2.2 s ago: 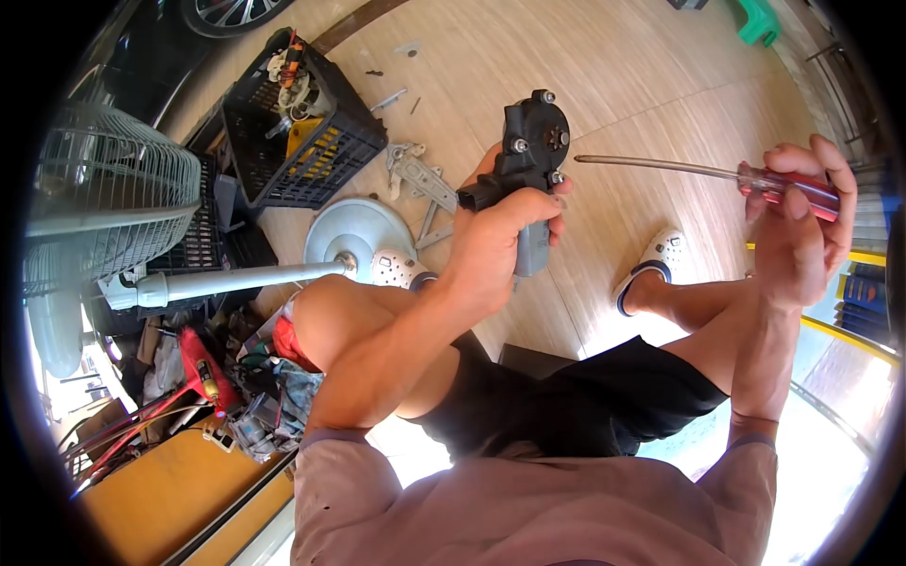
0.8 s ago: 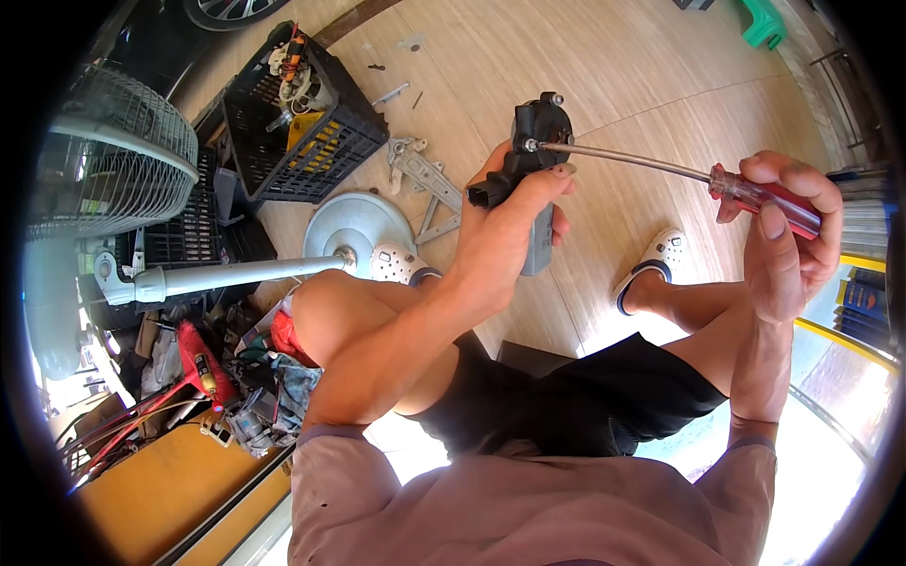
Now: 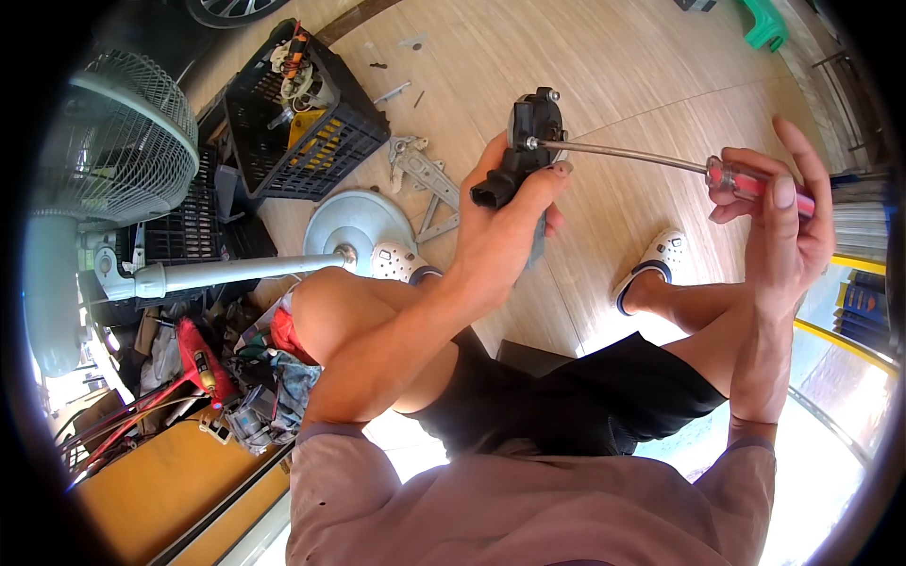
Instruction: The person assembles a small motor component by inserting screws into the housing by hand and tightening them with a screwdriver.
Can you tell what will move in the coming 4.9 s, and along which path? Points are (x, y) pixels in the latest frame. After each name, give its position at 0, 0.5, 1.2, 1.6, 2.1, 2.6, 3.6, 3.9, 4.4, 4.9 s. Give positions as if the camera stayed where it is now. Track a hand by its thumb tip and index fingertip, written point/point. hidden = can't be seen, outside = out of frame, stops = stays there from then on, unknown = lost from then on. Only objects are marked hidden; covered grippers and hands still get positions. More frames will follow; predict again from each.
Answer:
red-handled screwdriver: (711, 171) (712, 177) (705, 184) (712, 189) (714, 182) (715, 186) (734, 157) stops
left hand: (560, 169)/(552, 152) (563, 172)/(546, 130) (561, 163)/(538, 121) (565, 168)/(547, 128) (568, 161)/(552, 128) (566, 162)/(550, 128) (559, 156)/(552, 133) (563, 160)/(554, 131) (556, 156)/(556, 140) (566, 170)/(545, 123)
right hand: (785, 180)/(774, 121) (786, 184)/(769, 137) (786, 181)/(778, 126) (803, 203)/(790, 142) (795, 205)/(796, 142) (788, 213)/(790, 153) (800, 193)/(802, 152) (799, 193)/(800, 152) (803, 200)/(804, 155) (814, 182)/(792, 127)

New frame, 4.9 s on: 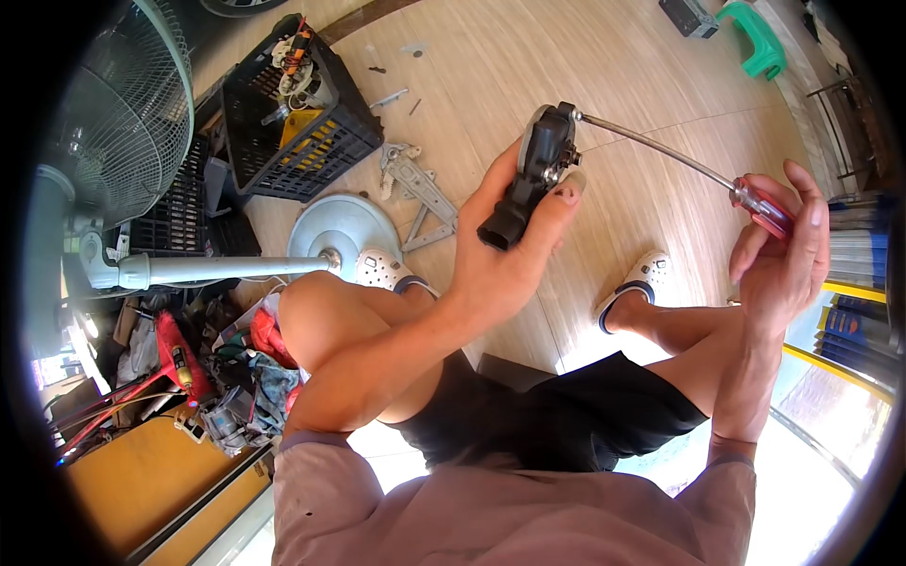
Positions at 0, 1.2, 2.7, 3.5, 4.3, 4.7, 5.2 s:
black and grey window motor: (537, 170) (542, 176) (545, 170) (567, 198) (578, 191) (590, 202) (588, 202)
red-handled screwdriver: (729, 185) (733, 184) (742, 179) (691, 258) (653, 260) stops
small silver screw: (551, 174) (561, 183) (562, 171) hidden (592, 193) (611, 205) (610, 204)
left hand: (572, 192)/(552, 144) (579, 204)/(551, 143) (582, 194)/(566, 145) (539, 168)/(588, 183) (608, 237)/(599, 177) (606, 269)/(596, 174) (598, 270)/(593, 160)
right hand: (806, 215)/(789, 163) (821, 223)/(802, 164) (803, 233)/(812, 169) (653, 224)/(655, 207) (612, 232)/(615, 210) (613, 232)/(616, 216) (616, 233)/(618, 218)

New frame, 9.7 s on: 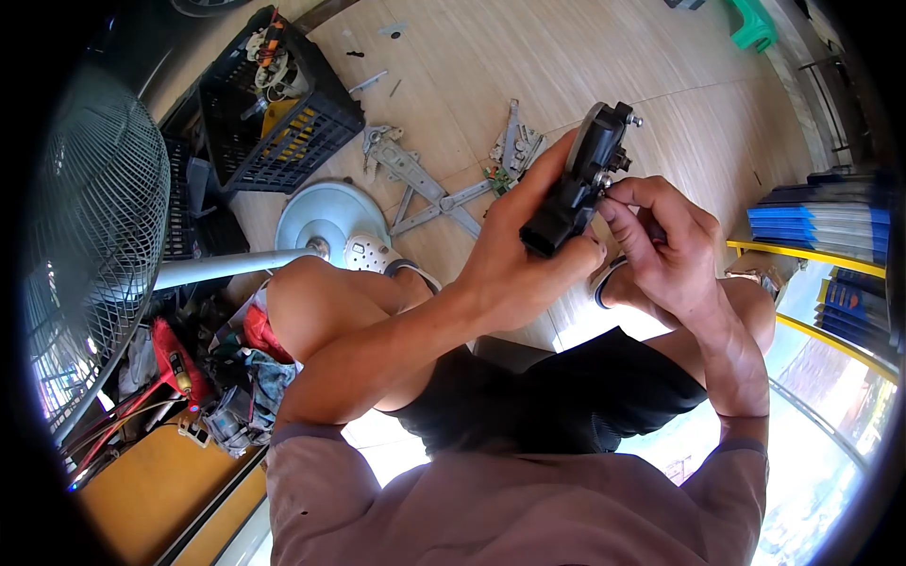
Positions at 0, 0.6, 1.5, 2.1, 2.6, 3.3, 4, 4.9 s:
black and grey window motor: (582, 177) (578, 177) (577, 175) (576, 172) (576, 172) (574, 172) (571, 171) (557, 185)
left hand: (587, 248)/(582, 140) (584, 246)/(583, 144) (585, 243)/(583, 142) (586, 240)/(584, 144) (590, 237)/(590, 165) (592, 237)/(593, 161) (587, 236)/(588, 164) (575, 244)/(568, 176)
right hand: (609, 209)/(617, 194) (606, 211)/(613, 198) (607, 214)/(611, 193) (606, 213)/(612, 193) (609, 209)/(609, 190) (606, 212)/(610, 192) (606, 212)/(608, 191) (598, 224)/(601, 210)

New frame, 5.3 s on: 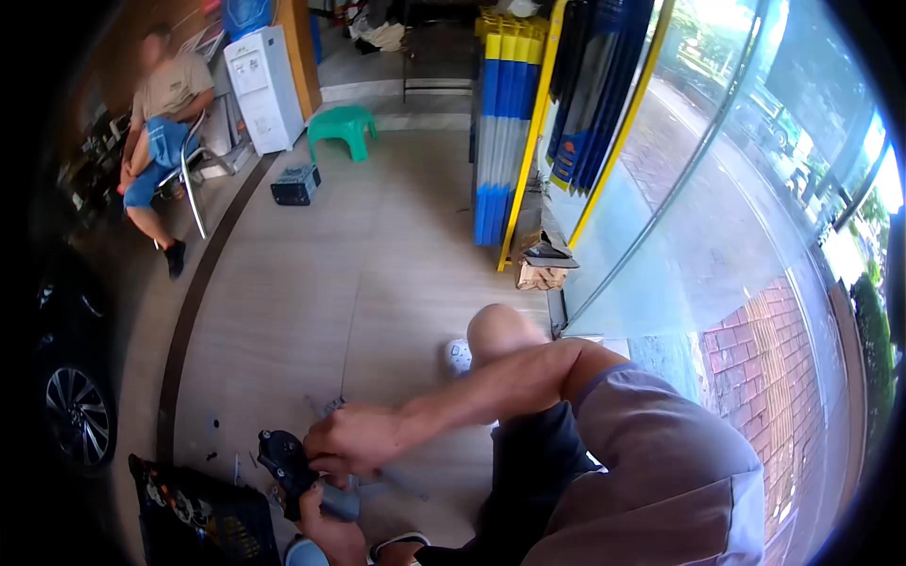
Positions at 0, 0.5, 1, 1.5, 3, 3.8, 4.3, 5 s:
black and grey window motor: (293, 474) (297, 473) (296, 468) (295, 475) (305, 457) (308, 454) (312, 471) (310, 467)
left hand: (308, 486)/(312, 465) (303, 483)/(312, 467) (315, 483)/(320, 470) (312, 481)/(299, 458) (325, 471)/(309, 445) (329, 468)/(308, 448) (334, 478)/(314, 456) (334, 475)/(300, 453)
right hand: (320, 471)/(327, 459) (326, 469)/(332, 458) (327, 472)/(323, 465) (306, 443)/(306, 437) (299, 450)/(298, 444) (307, 455)/(304, 450) (317, 471)/(305, 466) (313, 469)/(300, 465)

